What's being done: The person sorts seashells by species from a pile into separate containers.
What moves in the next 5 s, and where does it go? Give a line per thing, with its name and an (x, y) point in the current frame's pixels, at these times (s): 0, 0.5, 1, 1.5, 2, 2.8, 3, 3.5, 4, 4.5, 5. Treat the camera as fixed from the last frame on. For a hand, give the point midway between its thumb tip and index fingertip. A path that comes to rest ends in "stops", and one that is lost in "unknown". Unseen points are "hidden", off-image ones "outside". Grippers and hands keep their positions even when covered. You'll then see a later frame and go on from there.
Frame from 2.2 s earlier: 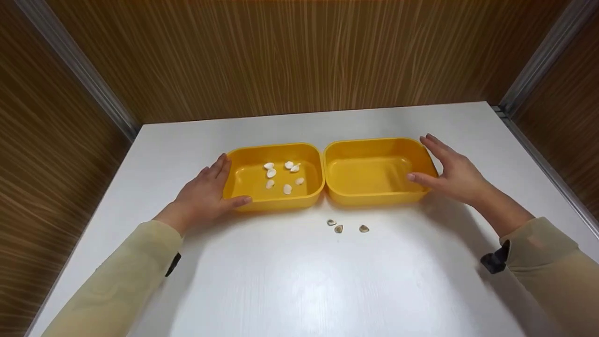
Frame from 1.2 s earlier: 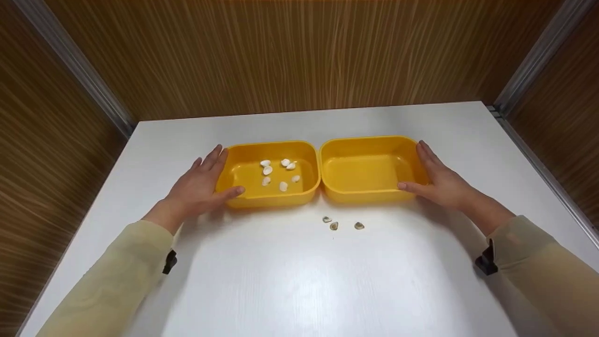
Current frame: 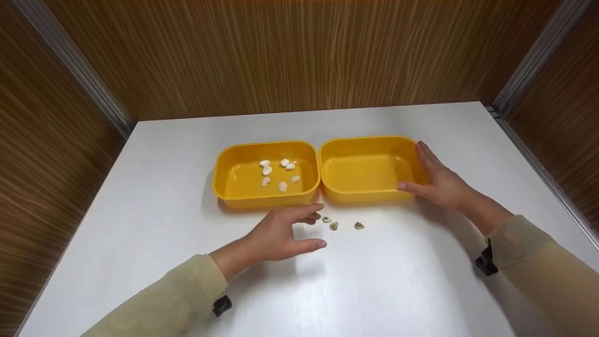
small white and brown seashell: (327, 220) (327, 220) (327, 220) (327, 220) (327, 222) (327, 226) (327, 227) (325, 230) (322, 229) (328, 226) (338, 186)
left hand: (329, 223) (331, 219) (331, 217) (333, 220) (333, 222) (331, 225) (330, 226) (328, 229) (325, 226) (331, 225) (343, 186)

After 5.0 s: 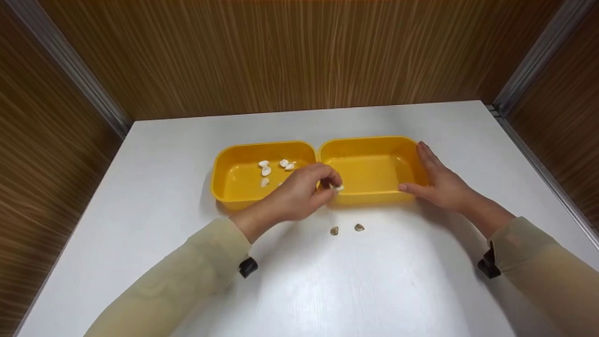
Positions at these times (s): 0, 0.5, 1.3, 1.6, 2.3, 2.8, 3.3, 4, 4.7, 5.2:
small white and brown seashell: (339, 188) (346, 158) (343, 172) stops
left hand: (344, 188) (352, 158) (357, 154) (357, 156) (354, 195) (345, 222) (339, 229) stops

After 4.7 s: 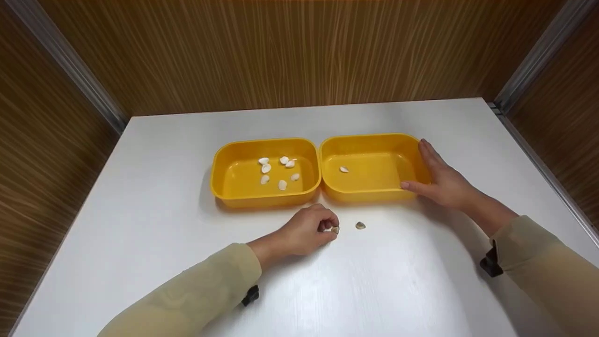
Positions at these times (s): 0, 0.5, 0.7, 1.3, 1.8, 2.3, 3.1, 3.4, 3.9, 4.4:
small brown seashell: (336, 229) (336, 229) (336, 230) (338, 228) (338, 226) (349, 223) (361, 157) (362, 155) (361, 155) (352, 177)
left hand: (340, 230) (341, 230) (341, 230) (343, 228) (344, 226) (354, 223) (365, 159) (367, 156) stops

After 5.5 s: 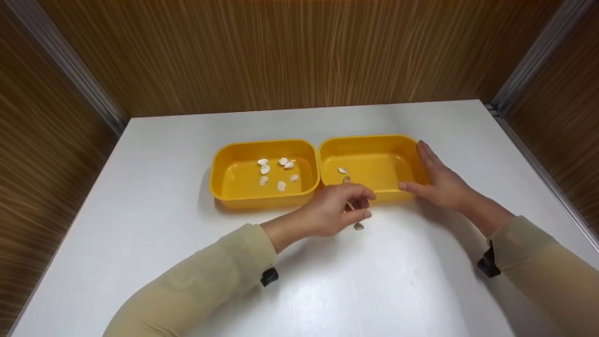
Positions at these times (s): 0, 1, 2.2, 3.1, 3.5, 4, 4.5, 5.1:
small brown seashell: (358, 227) (358, 227) (359, 226) (360, 228) (360, 231) (360, 234) (364, 229) (369, 193)
left hand: (378, 207) (363, 225) (364, 225) (363, 227) (362, 229) (362, 232) (366, 228) (374, 194)

